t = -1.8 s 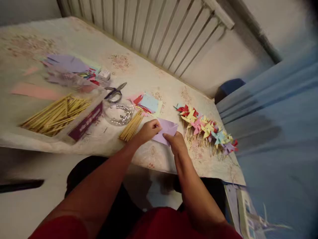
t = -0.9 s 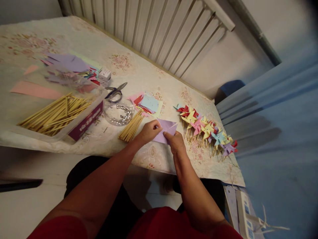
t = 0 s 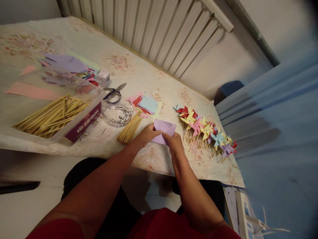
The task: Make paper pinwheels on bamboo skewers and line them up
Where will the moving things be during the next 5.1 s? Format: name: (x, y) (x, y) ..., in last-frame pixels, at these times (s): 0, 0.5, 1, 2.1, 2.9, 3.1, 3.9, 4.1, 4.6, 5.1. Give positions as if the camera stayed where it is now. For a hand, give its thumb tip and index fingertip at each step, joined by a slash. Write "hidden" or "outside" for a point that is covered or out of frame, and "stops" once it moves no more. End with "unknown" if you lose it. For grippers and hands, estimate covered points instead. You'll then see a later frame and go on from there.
left hand: (163, 132)/(164, 129) (163, 132)/(163, 129) (162, 132)/(163, 129) (161, 131)/(162, 129) (162, 132)/(163, 130) (162, 132)/(164, 130) (161, 133)/(163, 130) (161, 133)/(164, 130) (163, 133)/(165, 131) (163, 137)/(164, 136)
right hand: (162, 133)/(163, 132) (163, 133)/(163, 132) (163, 134)/(163, 132) (165, 137)/(163, 136) (163, 135)/(165, 137) (163, 135)/(165, 138) (162, 134)/(164, 138) (162, 134)/(164, 138) (170, 132)/(169, 134) (170, 131)/(169, 133)

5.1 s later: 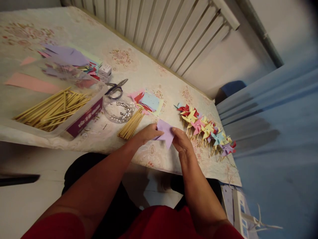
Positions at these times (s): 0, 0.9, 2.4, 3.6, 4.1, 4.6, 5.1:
lavender paper pinwheel: (166, 133) (164, 139) (162, 128) stops
left hand: (164, 135)/(165, 133) (163, 141)/(165, 139) (162, 127)/(162, 125) (162, 128)/(163, 126) stops
right hand: (172, 128)/(170, 131) (166, 140)/(165, 141) (164, 129)/(164, 128) (165, 134)/(163, 131) (163, 132)/(164, 134) stops

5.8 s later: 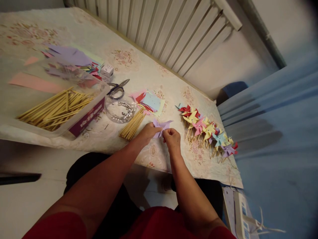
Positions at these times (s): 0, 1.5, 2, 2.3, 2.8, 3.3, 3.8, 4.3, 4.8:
lavender paper pinwheel: (161, 128) (166, 133) (164, 134) (165, 134) (165, 130) (163, 126) stops
left hand: (165, 130)/(163, 128) (163, 134)/(164, 133) (163, 135)/(164, 134) (163, 136)/(163, 135) (164, 122)/(165, 126) (164, 126)/(165, 124) stops
right hand: (164, 132)/(164, 135) (172, 129)/(172, 121) (167, 134)/(169, 136) (167, 134)/(167, 136) (168, 130)/(169, 131) (164, 126)/(164, 128) (165, 126)/(165, 126) (169, 129)/(168, 127) (171, 131)/(168, 128)

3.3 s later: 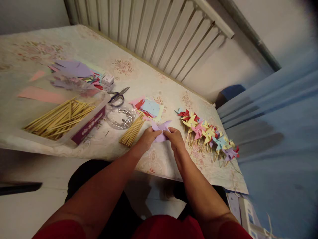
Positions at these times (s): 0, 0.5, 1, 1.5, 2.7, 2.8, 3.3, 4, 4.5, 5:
lavender paper pinwheel: (162, 131) (161, 131) (162, 133) (162, 132) (161, 131) (161, 132) (161, 133) (162, 133) (162, 141) (156, 139)
left hand: (163, 132)/(164, 129) (163, 132)/(163, 129) (162, 133)/(164, 130) (163, 133)/(164, 130) (163, 133)/(163, 130) (163, 132)/(164, 130) (164, 132)/(164, 129) (164, 133)/(164, 130) (162, 141)/(162, 136) (158, 141)/(156, 133)
right hand: (163, 131)/(164, 133) (164, 132)/(164, 131) (169, 134)/(167, 132) (170, 136)/(168, 133) (165, 134)/(165, 134) (165, 134)/(165, 134) (165, 135)/(166, 134) (168, 134)/(170, 133) (193, 165)/(189, 164) (194, 169)/(191, 169)

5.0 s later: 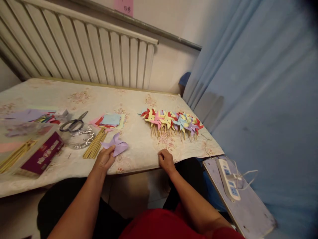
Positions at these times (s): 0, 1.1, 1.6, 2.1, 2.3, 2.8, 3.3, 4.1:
lavender paper pinwheel: (116, 145) (116, 146) (116, 148) (122, 150) (127, 150) (136, 151) (136, 153) (137, 154)
left hand: (117, 146)/(114, 140) (117, 146)/(114, 142) (117, 147)/(115, 143) (122, 150)/(121, 146) (127, 150)/(126, 144) (137, 151)/(137, 145) (138, 153)/(136, 147) (140, 155)/(141, 149)

